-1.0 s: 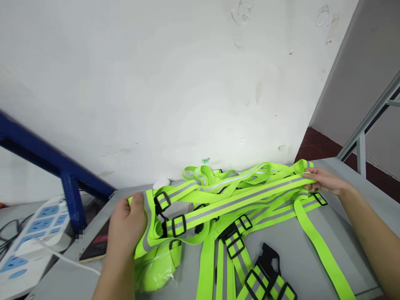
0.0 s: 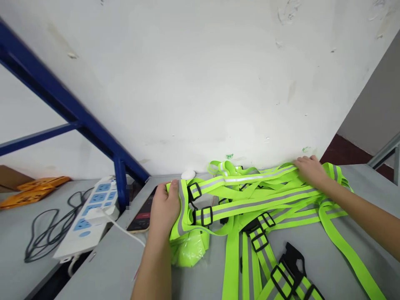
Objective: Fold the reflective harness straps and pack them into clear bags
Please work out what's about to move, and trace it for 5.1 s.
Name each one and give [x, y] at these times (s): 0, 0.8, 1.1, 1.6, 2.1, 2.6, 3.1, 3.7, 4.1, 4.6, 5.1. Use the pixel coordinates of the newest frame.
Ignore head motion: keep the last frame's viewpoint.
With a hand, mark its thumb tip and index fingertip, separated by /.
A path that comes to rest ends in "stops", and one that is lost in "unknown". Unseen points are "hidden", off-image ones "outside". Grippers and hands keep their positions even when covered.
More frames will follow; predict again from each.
neon green reflective harness: [250, 198] [258, 206] [261, 203] [272, 206] [268, 239] [281, 213] [286, 184] [282, 186] [281, 194] [282, 211] [279, 209]
left hand: [175, 181]/[176, 186] [197, 181]/[195, 186] [199, 184]/[195, 191] [224, 194]/[220, 197] [243, 228]/[243, 218] [266, 213]/[265, 190] [262, 177]/[261, 175] [271, 187]/[266, 162] [270, 185]/[268, 179] [267, 197]/[266, 190] [275, 209]/[267, 191]
right hand: [302, 167]/[296, 167] [299, 173]/[304, 163] [198, 252]/[198, 217] [243, 221]/[231, 213] [274, 268]/[261, 260] [290, 210]/[285, 205] [287, 176]/[286, 170] [282, 177]/[282, 172] [286, 191]/[284, 184] [281, 207]/[280, 202] [275, 201]/[273, 196]

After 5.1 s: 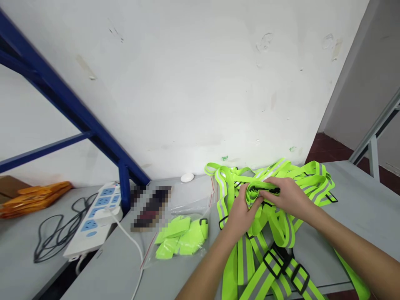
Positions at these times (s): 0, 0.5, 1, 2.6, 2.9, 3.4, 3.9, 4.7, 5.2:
neon green reflective harness: [265, 198] [263, 196] [257, 198] [288, 176] [279, 174] [269, 187] [276, 184] [276, 189] [262, 193]
left hand: [262, 198]/[256, 185] [256, 197]/[256, 183] [254, 195]/[252, 190] [275, 210]/[291, 209] [257, 212]/[270, 187] [225, 178]/[225, 167] unknown
right hand: [261, 191]/[260, 188] [261, 187]/[260, 188] [255, 201]/[256, 191] [288, 147]/[282, 145] [304, 143]/[302, 140] [316, 170]/[316, 170] [315, 172]/[311, 170] [284, 208]/[277, 184] [287, 194]/[267, 190]

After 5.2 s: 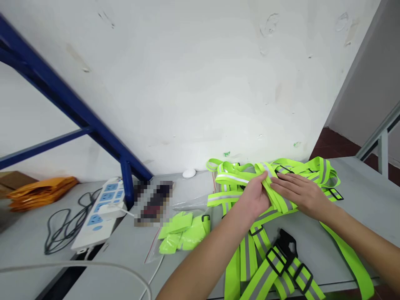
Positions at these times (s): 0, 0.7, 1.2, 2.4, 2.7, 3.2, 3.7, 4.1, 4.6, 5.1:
neon green reflective harness: [266, 190] [303, 183] [310, 182] [290, 180] [277, 182] [283, 186] [297, 187] [298, 184] [290, 186] [290, 184]
left hand: [269, 172]/[278, 172] [290, 205]/[280, 181] [268, 193]/[275, 182] [229, 178]/[237, 175] [208, 171]/[216, 168] [295, 211]/[282, 178] [286, 208]/[290, 189] [274, 203]/[284, 193] [257, 190]/[278, 183] [284, 193]/[279, 188]
right hand: [292, 191]/[270, 188] [332, 171]/[334, 175] [340, 173]/[343, 169] [321, 189]/[310, 179] [307, 194]/[295, 184] [305, 186]/[305, 177] [319, 172]/[320, 173] [322, 176]/[324, 170] [321, 190]/[302, 183] [317, 190]/[304, 188]

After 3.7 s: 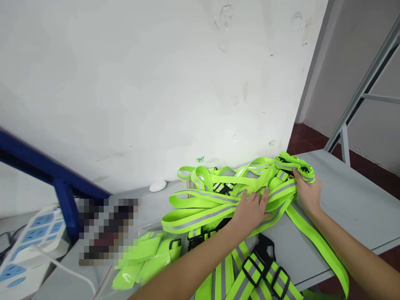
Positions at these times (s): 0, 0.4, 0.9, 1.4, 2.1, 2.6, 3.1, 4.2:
neon green reflective harness: [275, 187] [276, 185] [267, 189] [266, 186] [270, 178] [266, 175] [264, 176] [267, 178]
left hand: [266, 210]/[268, 190] [253, 207]/[263, 195] [234, 197]/[256, 186] [260, 197]/[256, 191] [275, 174]/[274, 169] [265, 166]/[261, 163] [265, 166]/[260, 164] [263, 182]/[268, 163]
right hand: [294, 170]/[295, 170] [296, 173]/[298, 168] [295, 188]/[277, 184] [292, 189]/[280, 188] [291, 181]/[277, 178] [291, 169]/[283, 159] [273, 170]/[272, 161] [273, 173]/[272, 162]

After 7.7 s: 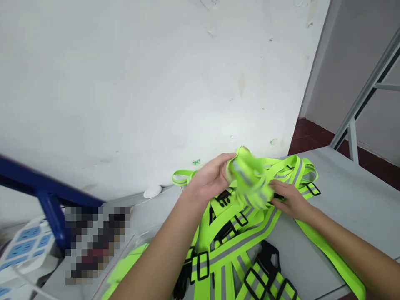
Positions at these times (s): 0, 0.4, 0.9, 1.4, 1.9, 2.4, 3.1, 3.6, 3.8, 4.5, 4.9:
neon green reflective harness: [251, 182] [257, 204] [258, 182] [257, 176] [249, 193] [252, 201] [251, 213] [253, 212] [253, 211] [254, 207] [254, 206]
left hand: [237, 154]/[242, 155] [246, 160]/[259, 167] [234, 164]/[257, 177] [265, 199]/[270, 200] [235, 175]/[239, 167] [257, 177]/[260, 172] [258, 205]/[256, 198] [256, 200]/[251, 193] [255, 197]/[252, 189] [235, 182]/[238, 177] [236, 183]/[233, 185]
right hand: [270, 197]/[260, 193] [268, 197]/[263, 189] [268, 181]/[266, 165] [268, 160]/[266, 153] [255, 192]/[251, 187] [253, 191]/[250, 188] [252, 184]/[253, 183] [248, 203]/[247, 176] [247, 201]/[248, 177] [249, 184]/[244, 180] [245, 198]/[243, 186]

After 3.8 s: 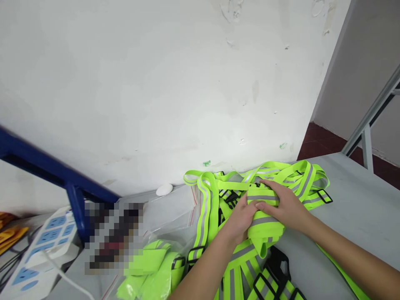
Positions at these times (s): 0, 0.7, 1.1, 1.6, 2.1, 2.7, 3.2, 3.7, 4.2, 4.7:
neon green reflective harness: [263, 215] [265, 211] [265, 210] [264, 205] [262, 203] [271, 192] [277, 187] [269, 212] [266, 199] [259, 196]
left hand: [266, 201]/[262, 193] [246, 185]/[248, 180] [248, 186]/[245, 188] [243, 187]/[239, 201] [265, 206]/[253, 186] [250, 190]/[253, 200] [246, 213]/[239, 218] [262, 198]/[266, 201] [250, 186]/[266, 189] [265, 196]/[257, 183]
right hand: [258, 204]/[258, 181] [261, 187]/[255, 183] [256, 201]/[254, 189] [266, 194]/[268, 175] [259, 209]/[258, 182] [267, 186]/[272, 170] [278, 176]/[284, 161] [262, 197]/[261, 183] [262, 197]/[268, 178] [256, 208]/[262, 182]

